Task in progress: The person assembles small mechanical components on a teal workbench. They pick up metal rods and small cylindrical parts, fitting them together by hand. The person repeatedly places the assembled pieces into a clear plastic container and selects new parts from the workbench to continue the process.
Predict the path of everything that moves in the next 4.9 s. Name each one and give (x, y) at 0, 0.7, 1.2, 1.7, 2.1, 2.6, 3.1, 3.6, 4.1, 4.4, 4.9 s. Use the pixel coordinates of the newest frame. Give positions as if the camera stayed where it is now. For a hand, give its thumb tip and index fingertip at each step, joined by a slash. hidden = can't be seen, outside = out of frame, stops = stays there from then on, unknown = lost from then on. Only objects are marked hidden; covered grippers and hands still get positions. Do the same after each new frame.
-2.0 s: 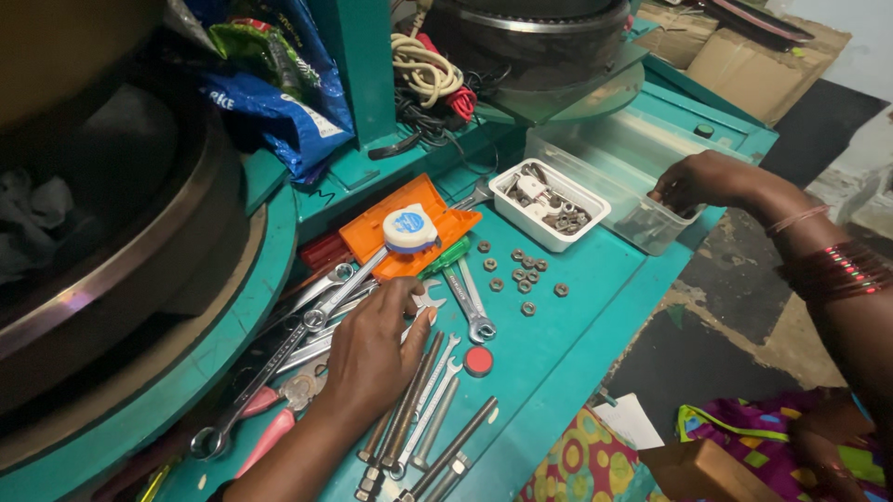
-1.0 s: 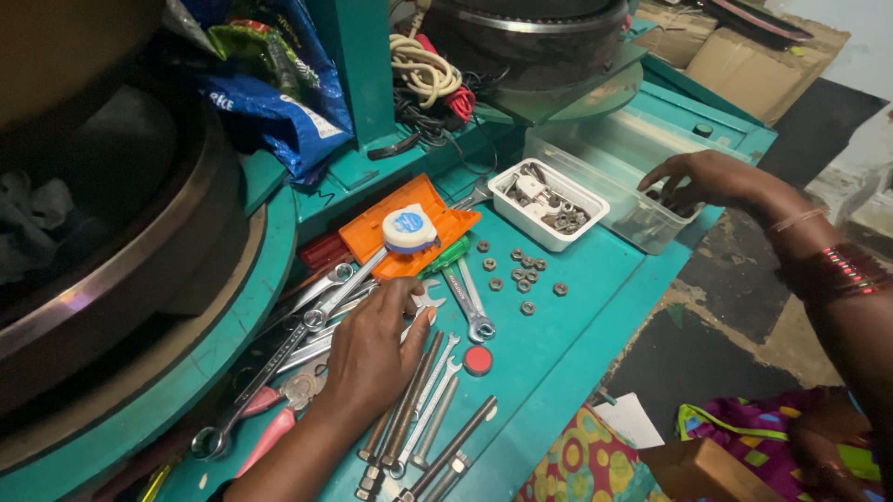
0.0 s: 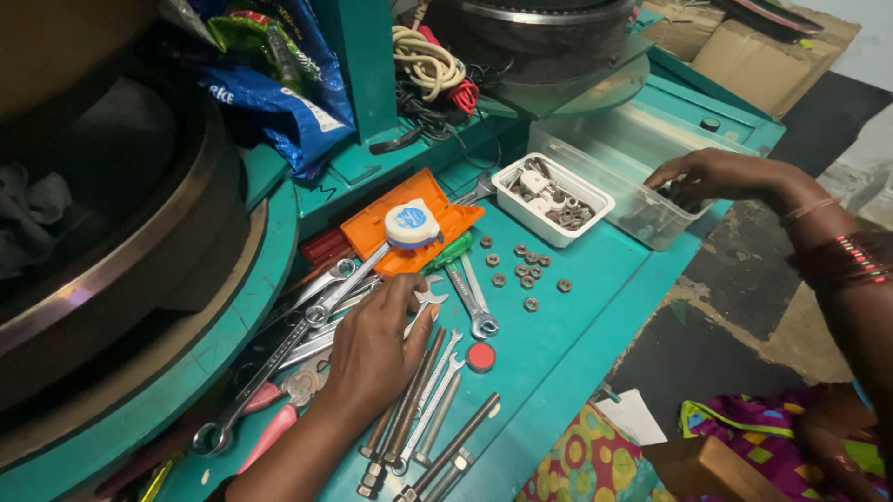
small steel hex nut: (493, 259) (493, 259) (493, 259) (493, 259) (493, 259) (493, 259) (493, 259) (493, 259) (488, 264) (445, 255) (430, 258)
left hand: (432, 309)/(420, 287) (435, 311)/(422, 288) (435, 310)/(422, 287) (434, 313)/(423, 290) (434, 312)/(421, 289) (433, 313)/(422, 290) (433, 312)/(424, 289) (428, 309)/(420, 293) (428, 314)/(421, 301) (398, 289)/(398, 295) (381, 273)/(384, 280)
right hand: (674, 197)/(645, 188) (671, 202)/(652, 194) (671, 196)/(653, 188) (668, 196)/(650, 189) (670, 177)/(645, 184) (673, 190)/(647, 188) (660, 153)/(639, 147) (522, 289)/(501, 276) (508, 290)/(490, 274) (457, 262)/(438, 245) (406, 282)/(394, 260)

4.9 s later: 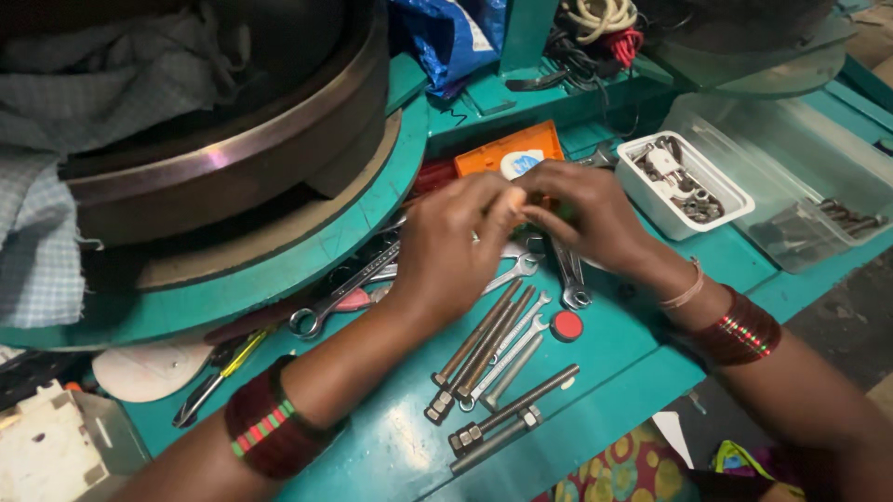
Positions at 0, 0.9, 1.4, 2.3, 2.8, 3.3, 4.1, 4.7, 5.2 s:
long brownish threaded bolt: (479, 330) (488, 322) (483, 305) (492, 240) (490, 201) (495, 201) (488, 199) (490, 201) (492, 208)
small steel hex nut: (550, 198) (521, 197) (522, 196) (531, 188) (538, 165) (538, 169) (523, 159) (527, 166) (529, 176)
left hand: (517, 194)/(511, 204) (473, 344)/(469, 321) (446, 337)/(457, 306) (450, 265)/(459, 250) (467, 229)/(467, 213) (474, 228)/(473, 211) (466, 224)/(467, 212) (470, 223)/(467, 214) (475, 229)/(472, 216)
right hand: (520, 216)/(515, 190) (525, 212)/(518, 184) (526, 212)/(521, 185) (533, 199)/(522, 178) (544, 178)/(528, 154) (545, 181)/(527, 159) (529, 169)/(509, 151) (537, 174)/(517, 158) (536, 187)/(522, 169)

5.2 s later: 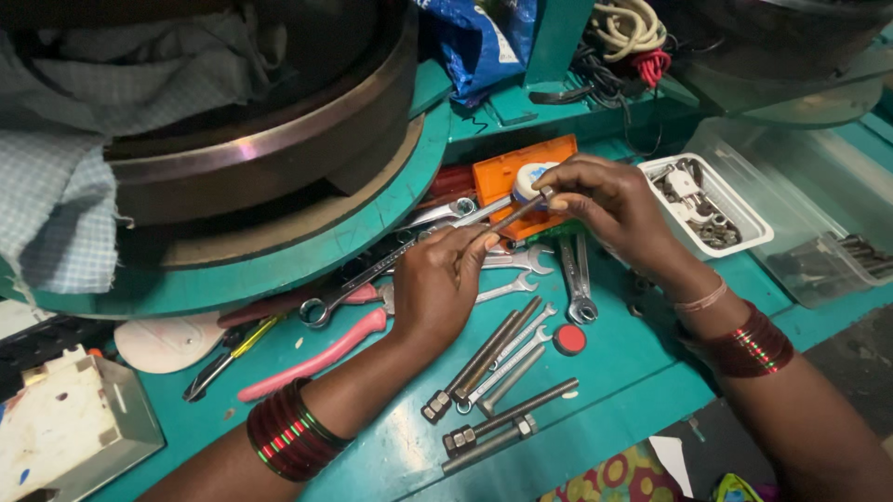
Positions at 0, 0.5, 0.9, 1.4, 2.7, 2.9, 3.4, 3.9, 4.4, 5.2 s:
small steel hex nut: (547, 192) (554, 202) (549, 197) (545, 201) (542, 205) (537, 206) (533, 209) (532, 210) (532, 212) (529, 218)
right hand: (552, 203)/(540, 185) (554, 195)/(560, 213) (559, 208)/(546, 189) (566, 208)/(550, 195) (558, 211)/(537, 199) (569, 180)/(559, 220) (569, 182)/(569, 214) (567, 190)/(553, 201) (561, 197)/(546, 195) (552, 205)/(544, 218)

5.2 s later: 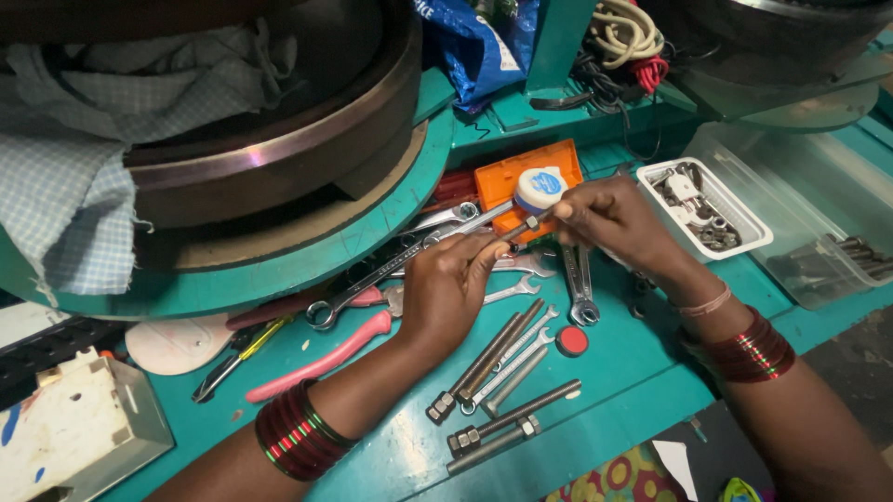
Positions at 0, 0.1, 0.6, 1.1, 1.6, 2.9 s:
right hand: (554, 209)/(546, 222) (557, 218)/(546, 199) (564, 218)/(540, 210) (556, 230)/(547, 218) (557, 232)/(545, 205) (536, 232)/(527, 216)

